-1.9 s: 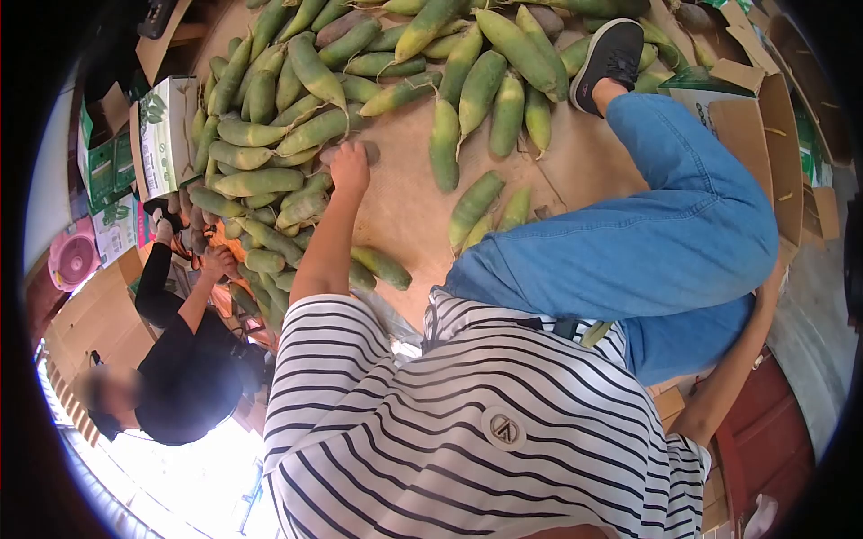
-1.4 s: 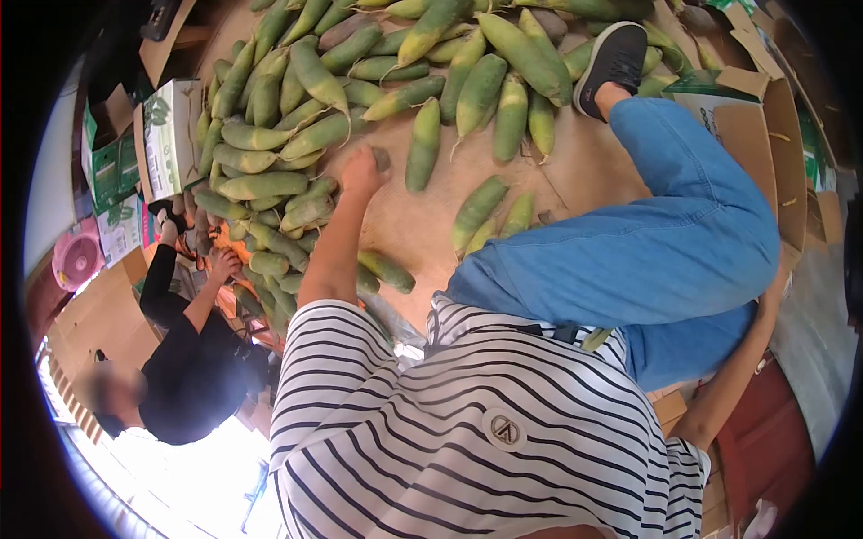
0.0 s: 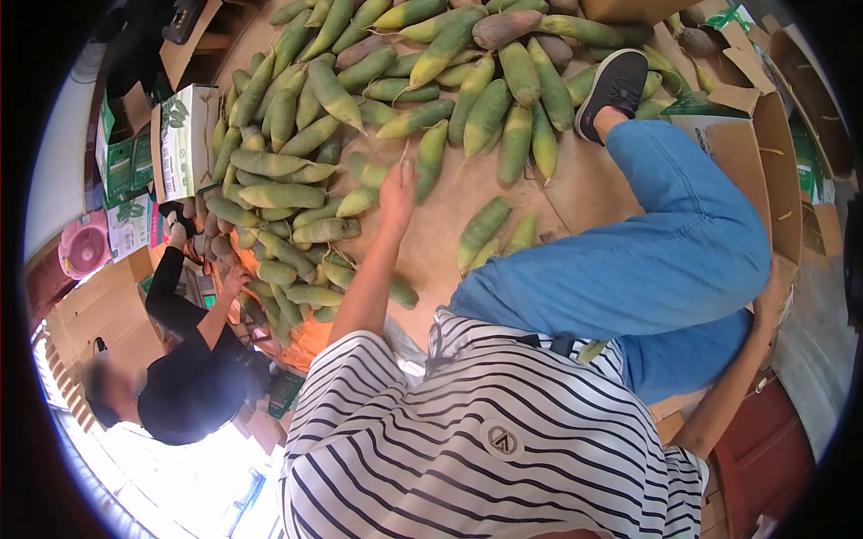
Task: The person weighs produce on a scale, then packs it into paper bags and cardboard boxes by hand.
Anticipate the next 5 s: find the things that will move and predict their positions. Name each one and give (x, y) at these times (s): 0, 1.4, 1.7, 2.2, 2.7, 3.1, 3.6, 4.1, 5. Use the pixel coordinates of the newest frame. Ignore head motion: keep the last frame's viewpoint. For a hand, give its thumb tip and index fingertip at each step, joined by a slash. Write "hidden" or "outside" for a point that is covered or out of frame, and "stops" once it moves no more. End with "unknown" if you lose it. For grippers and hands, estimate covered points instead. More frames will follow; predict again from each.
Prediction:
green radish: (334, 94) (334, 94) (334, 94) (346, 91) (526, 78) (833, 227) hidden hidden hidden
green radish: (367, 170) (538, 43) (538, 43) (538, 43) (538, 43) (538, 43) (538, 43) (538, 43) (550, 46)
green radish: hidden (415, 195) (473, 89) (455, 112) stops
green radish: (519, 71) (519, 71) (519, 71) (519, 71) (519, 71) (519, 71) (519, 71) (517, 73) (813, 216)
cardboard box with yellow handles: (748, 168) (750, 169) (752, 164) (749, 168) (770, 198) (773, 209) (765, 208) (768, 203) (774, 214)
left hand: (408, 163)/(411, 173) (429, 208)/(415, 207) (390, 109)/(362, 111) (374, 104)/(382, 120) (508, 84)/(515, 113) (838, 225)/(817, 229) (587, 78)/(571, 63) (539, 93)/(499, 74) (818, 252)/(818, 208)
right hand: (760, 264)/(773, 250) (772, 260)/(766, 255) (761, 264)/(774, 253) (759, 257)/(771, 251) (760, 253)/(770, 240) stops

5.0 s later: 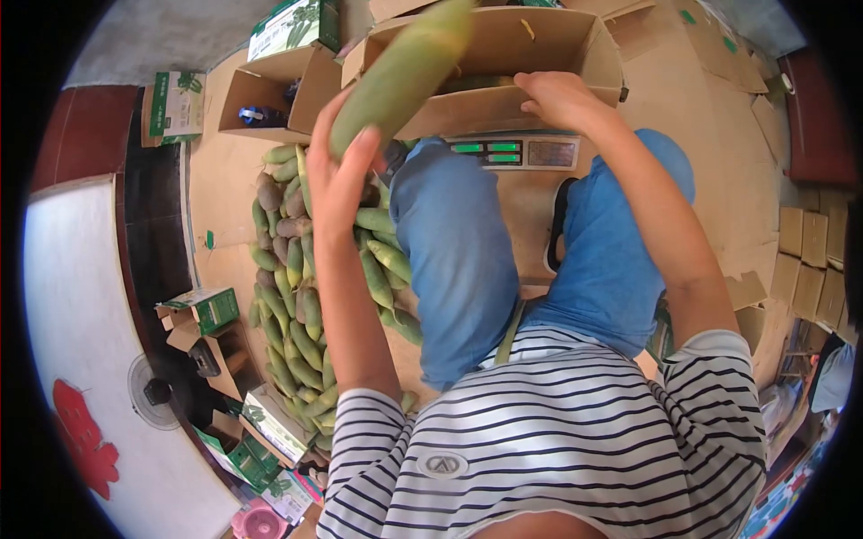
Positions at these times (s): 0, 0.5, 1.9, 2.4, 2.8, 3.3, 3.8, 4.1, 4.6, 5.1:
green radish: (341, 208) (339, 210) (355, 79) (503, 79) stops
green radish: (402, 74) (462, 83) (462, 83) (462, 83) (462, 83) (462, 83) (462, 83) hidden hidden hidden
green radish: (333, 324) (333, 324) (333, 324) (333, 324) (339, 281) (337, 267) (389, 53) (437, 62) stops
cardboard box with yellow handles: (488, 70) (477, 81) (495, 75) (480, 86) (467, 71) (476, 61) (482, 62) (490, 61) (486, 63) (482, 61)
left hand: (374, 126)/(362, 95) (360, 244)/(341, 240) (341, 125)/(324, 107) (359, 264)/(342, 265) (367, 293)/(360, 295) (354, 280)/(359, 280) (377, 107)/(351, 90) (373, 152)/(356, 141) (374, 270)/(356, 277) (391, 271)/(381, 278)

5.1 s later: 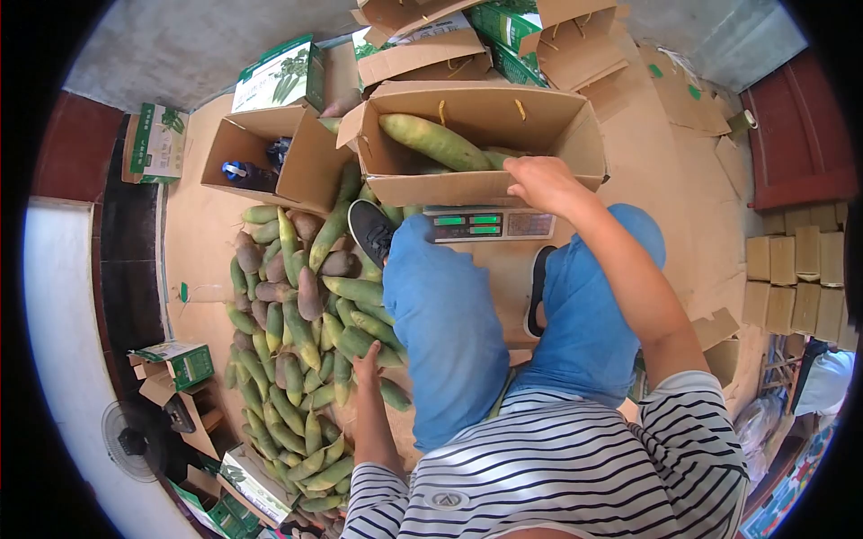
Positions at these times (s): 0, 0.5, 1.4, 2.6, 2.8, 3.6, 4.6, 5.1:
green radish: (367, 346) (306, 289) (555, 154) stops
green radish: (379, 329) (379, 329) (379, 329) (295, 273) (377, 145) (497, 141) stops
cardboard box with yellow handles: (479, 144) (528, 158) (467, 165) (468, 156) (488, 159) (694, 330) (597, 180) (615, 172)
left hand: (376, 342)/(365, 348) (332, 290)/(299, 279) (365, 321)/(345, 318) (332, 268)/(303, 258) (413, 166)/(376, 142) (595, 152)/(574, 127) (460, 181)/(459, 168) (475, 191)/(473, 173)
right hand: (512, 190)/(519, 175) (513, 191)/(516, 179) (515, 193)/(517, 177) (513, 193)/(519, 176) (515, 193)/(521, 177) (533, 142)/(540, 146) (459, 165)/(462, 160) (540, 93)/(538, 81)

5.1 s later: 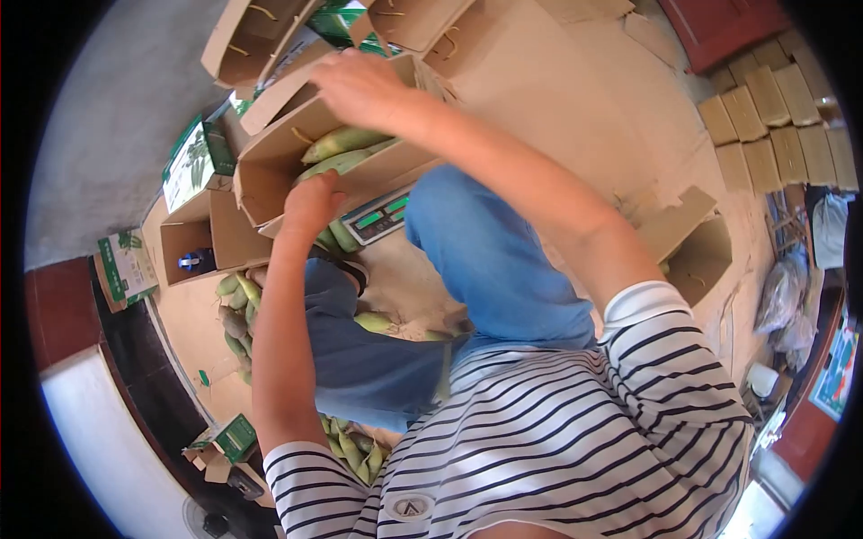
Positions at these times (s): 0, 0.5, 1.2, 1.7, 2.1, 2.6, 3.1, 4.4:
cardboard box with yellow handles: (337, 151) (357, 135) (657, 182) (683, 173) stops
cardboard box with yellow handles: (398, 16) (398, 16) (398, 16) (398, 16) (398, 16) outside outside (457, 18)
left hand: (339, 198)/(330, 184) (351, 180)/(345, 171) (403, 148)/(399, 133) (400, 212)/(389, 199) (402, 223)/(400, 205) (402, 235)/(397, 212) (400, 231)/(396, 204) (404, 231)/(399, 214)
right hand: (325, 94)/(322, 83) (386, 88)/(384, 82) (677, 212)/(679, 211) (520, 110)/(524, 119) (379, 42)/(381, 39) (345, 31)/(348, 29) (439, 6)/(445, 11) (481, 45)/(486, 36)

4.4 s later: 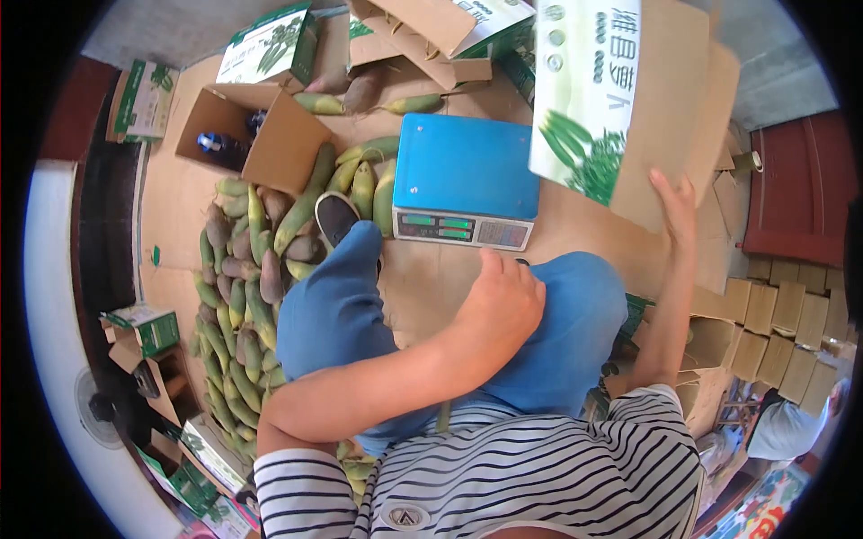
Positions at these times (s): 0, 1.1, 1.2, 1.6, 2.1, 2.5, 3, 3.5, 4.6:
green radish: hidden (235, 390) (235, 390) (235, 390) (235, 390) (271, 349) (271, 339) (440, 172) hidden
cardboard box with yellow handles: (627, 108) (466, 132) (461, 131) (451, 130) (459, 134) (459, 136) (464, 143) (477, 129) (459, 146)
left hand: (510, 306)/(515, 287) (484, 297)/(495, 265) (480, 302)/(493, 271) (507, 268)/(514, 245) (296, 323)/(279, 318) (321, 337)/(304, 340) (327, 331)/(316, 323) (430, 168)/(434, 125) (338, 284)/(318, 298)
right hand: (654, 171)/(656, 160) (527, 197)/(521, 188) (521, 195)/(515, 187) (483, 205)/(498, 186) (494, 202)/(498, 179) (483, 199)/(485, 180) (496, 203)/(504, 190) (501, 205)/(508, 193) (488, 207)/(495, 197)

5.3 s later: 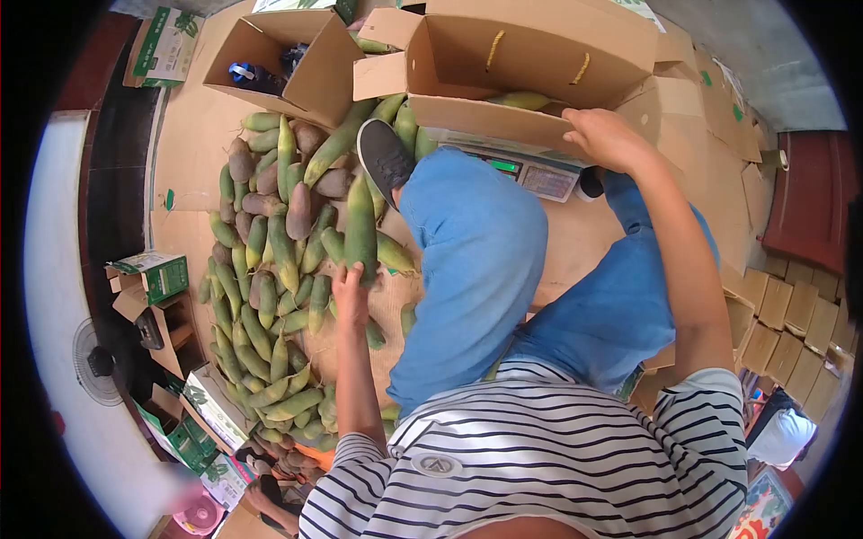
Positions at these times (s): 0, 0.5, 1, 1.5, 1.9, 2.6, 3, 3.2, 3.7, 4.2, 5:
green radish: (360, 229) (508, 91) hidden hidden hidden hidden hidden hidden hidden hidden hidden
green radish: (333, 245) (333, 245) (333, 245) (352, 258) (408, 95) hidden hidden hidden hidden hidden hidden
green radish: (392, 252) (392, 252) (392, 252) (392, 252) (392, 252) (392, 252) (366, 250) (356, 256) (482, 75) (513, 112) (513, 112)
green radish: (318, 302) (318, 302) (318, 302) (318, 302) (318, 302) (318, 302) (318, 302) (318, 302) (318, 302) (318, 302) (342, 283)
cardboard box with yellow handles: (526, 74) (535, 80) (513, 83) (516, 84) (545, 80) (509, 85) (505, 79) (511, 84) (524, 66) (509, 81) (522, 83)
left hand: (358, 265)/(360, 252) (431, 107)/(416, 77) (358, 281)/(342, 282) (357, 259)/(369, 259) (406, 145)/(365, 100) (388, 264)/(378, 274) (389, 253)/(390, 261) (372, 267)/(378, 266) (445, 137)/(412, 93) (320, 312)/(307, 307) (357, 295)/(342, 302)
right hand: (571, 136)/(576, 125) (568, 135)/(572, 124) (561, 129)/(557, 114) (561, 131)/(559, 117) (562, 130)/(560, 113) (565, 132)/(558, 116) (564, 139)/(558, 128) (574, 145)/(569, 135) stops

